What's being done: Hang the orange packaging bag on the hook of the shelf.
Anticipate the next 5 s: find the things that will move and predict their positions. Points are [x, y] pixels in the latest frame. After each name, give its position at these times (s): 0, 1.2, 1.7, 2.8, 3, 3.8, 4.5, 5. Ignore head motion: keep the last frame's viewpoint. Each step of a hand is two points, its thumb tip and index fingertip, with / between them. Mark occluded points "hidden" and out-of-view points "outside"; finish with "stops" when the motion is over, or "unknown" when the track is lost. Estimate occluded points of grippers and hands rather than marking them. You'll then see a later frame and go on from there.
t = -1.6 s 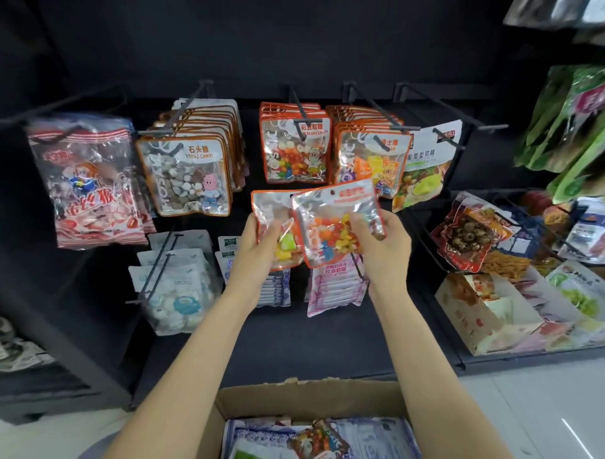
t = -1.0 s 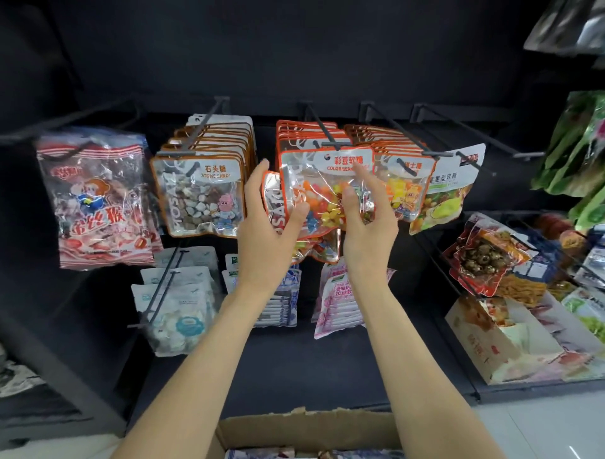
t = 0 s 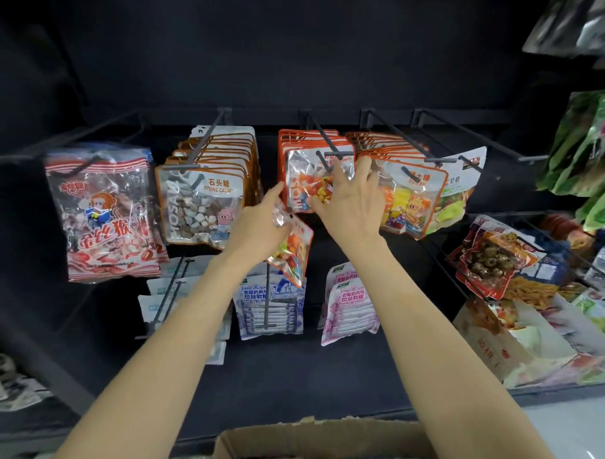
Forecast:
orange Swiss candy bag: [291, 246] [412, 210] [392, 186] hidden hidden hidden hidden [404, 195]
orange color bean candy bag: outside outside outside outside outside outside outside [342, 298]
left hand: [292, 217]/[282, 177] [415, 204]/[378, 157] [369, 225]/[370, 181] outside/[219, 443] outside/[242, 453] outside outside [331, 292]/[304, 263]
right hand: [311, 193]/[340, 157] [416, 204]/[430, 178] [397, 192]/[413, 166] outside outside outside outside/[385, 444] [373, 289]/[389, 271]

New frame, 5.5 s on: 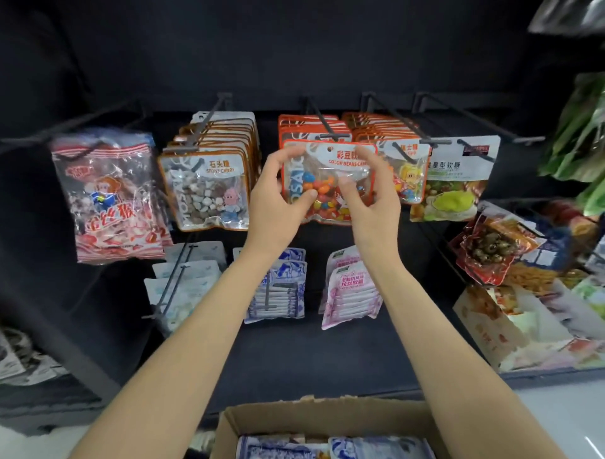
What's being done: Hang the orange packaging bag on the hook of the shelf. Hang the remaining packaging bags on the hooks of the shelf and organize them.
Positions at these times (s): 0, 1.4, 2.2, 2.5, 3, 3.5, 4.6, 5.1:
orange color bean candy bag: [328, 183] hidden hidden hidden hidden hidden [304, 170] [304, 170]
green and white star gummy bag: outside outside outside outside [333, 413] [397, 398] [459, 411] [459, 372]
green and white star gummy bag: outside outside outside outside [350, 438] [406, 450] [402, 448] [408, 447]
green and white star gummy bag: hidden hidden hidden hidden hidden hidden outside [451, 438]
left hand: [314, 193]/[305, 151] [240, 375]/[243, 363] [210, 457]/[215, 420] [211, 455]/[215, 420] [286, 400]/[294, 413] [380, 422]/[351, 383] [378, 403]/[378, 383] [395, 430]/[390, 391]
right hand: [344, 178]/[354, 152] [299, 398]/[295, 396] outside outside [358, 427]/[365, 414] [413, 452]/[397, 447] [415, 373]/[433, 354] [457, 345]/[471, 351]

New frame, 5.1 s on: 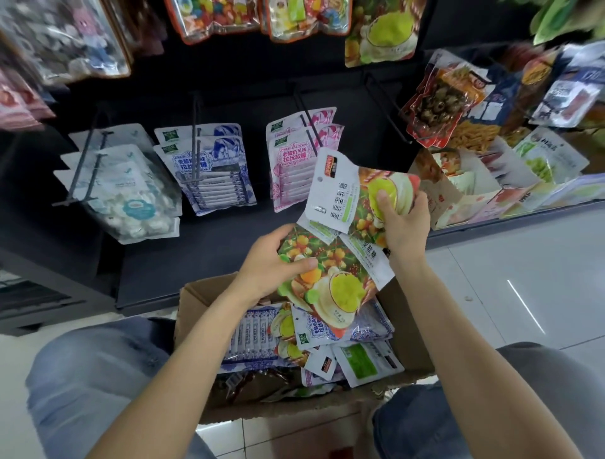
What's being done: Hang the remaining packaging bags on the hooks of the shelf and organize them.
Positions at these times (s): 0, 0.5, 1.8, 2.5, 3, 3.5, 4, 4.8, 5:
green and white star gummy bag: [364, 199] [396, 176] outside outside outside outside outside hidden hidden
green and white star gummy bag: [326, 274] [349, 222] [390, 114] [334, 86] [403, 10] [402, 10] [397, 6] outside outside
green and white star gummy bag: [364, 262] hidden [413, 113] [370, 97] [462, 48] [449, 64] [431, 63] [425, 16] [404, 11]
left hand: [317, 265]/[313, 235] [331, 189]/[328, 141] [368, 66]/[387, 1] [308, 95]/[321, 38] [387, 38]/outside [388, 21]/outside [376, 24]/outside outside [394, 31]/outside
right hand: [381, 189]/[394, 194] [398, 194]/[441, 163] [437, 44]/[440, 28] [411, 48]/[434, 38] [446, 68]/[521, 20] [441, 80]/[512, 26] [431, 78]/[492, 24] [430, 43]/outside [407, 35]/outside

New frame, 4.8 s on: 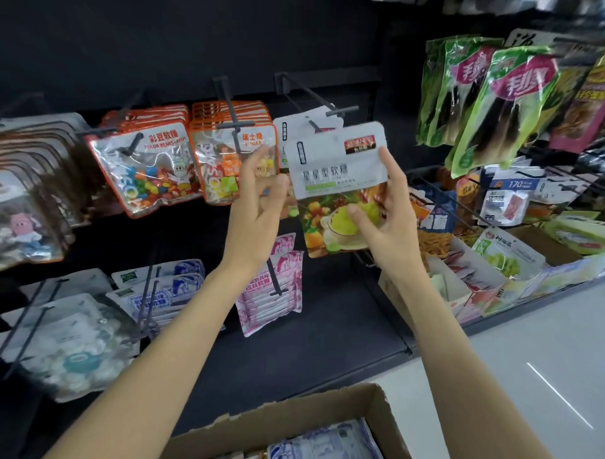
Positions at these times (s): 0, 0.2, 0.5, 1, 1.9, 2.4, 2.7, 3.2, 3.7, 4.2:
green and white star gummy bag: [340, 189] [321, 186] [324, 191] [306, 157] hidden hidden hidden hidden hidden [282, 212]
blue and white yogurt candy bag: outside outside outside outside outside outside outside outside outside [202, 413]
left hand: [287, 174]/[275, 145] [316, 202]/[296, 141] [311, 204]/[293, 142] [308, 190]/[285, 145] outside/[170, 436] outside outside outside outside/[195, 454] [181, 444]/[171, 417]
right hand: [350, 207]/[378, 154] [331, 199]/[358, 148] [336, 203]/[362, 153] [320, 165]/[337, 128] outside/[259, 454] outside outside outside outside [252, 401]/[273, 345]

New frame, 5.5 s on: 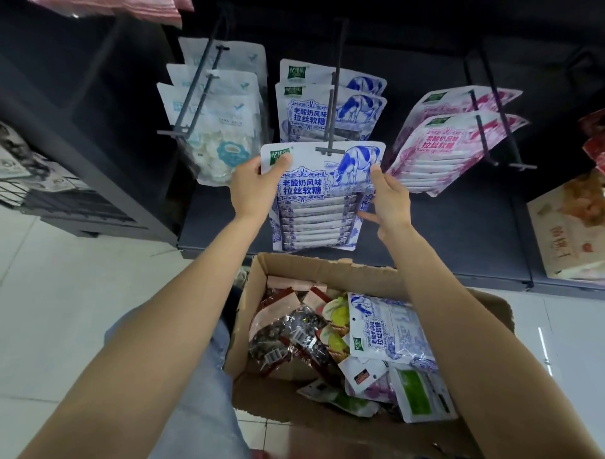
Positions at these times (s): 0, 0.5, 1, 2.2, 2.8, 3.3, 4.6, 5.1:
blue and white yogurt candy bag: [320, 194] [326, 133] [329, 126] [329, 126] [329, 126] [329, 126] hidden hidden
blue and white yogurt candy bag: [392, 331] [392, 331] [392, 331] [385, 229] [321, 199] [319, 188] [329, 135] [338, 164]
left hand: [289, 152]/[285, 170] [295, 92]/[280, 103] [316, 235]/[319, 224] [350, 212]/[340, 174] [293, 170]/[291, 165] [294, 151]/[293, 146] [286, 114]/[280, 88] [330, 264]/[333, 236]
right hand: [376, 165]/[367, 180] [371, 130]/[367, 125] [384, 288]/[376, 283] [443, 233]/[439, 211] [366, 160]/[362, 175] [367, 148]/[363, 164] [359, 148]/[386, 115] [388, 332]/[392, 315]

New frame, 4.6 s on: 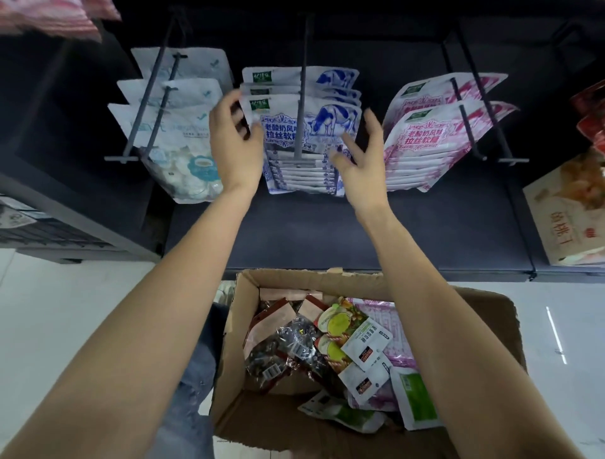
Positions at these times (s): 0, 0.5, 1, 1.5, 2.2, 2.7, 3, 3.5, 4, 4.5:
blue and white yogurt candy bag: [302, 142] [307, 130] stops
green and white star gummy bag: [354, 332] [354, 332] [350, 333] [393, 341] [555, 297] outside outside outside outside outside
green and white star gummy bag: [354, 368] [354, 368] [354, 368] [383, 335] [543, 275] hidden outside outside outside hidden
left hand: [253, 123]/[243, 96] [319, 276]/[319, 246] [311, 299]/[319, 266] [388, 358]/[389, 290] [553, 227]/[566, 223] outside unknown
right hand: [335, 153]/[361, 115] [387, 341]/[390, 322] [361, 349]/[394, 346] [404, 340]/[397, 320] outside outside outside outside outside unknown

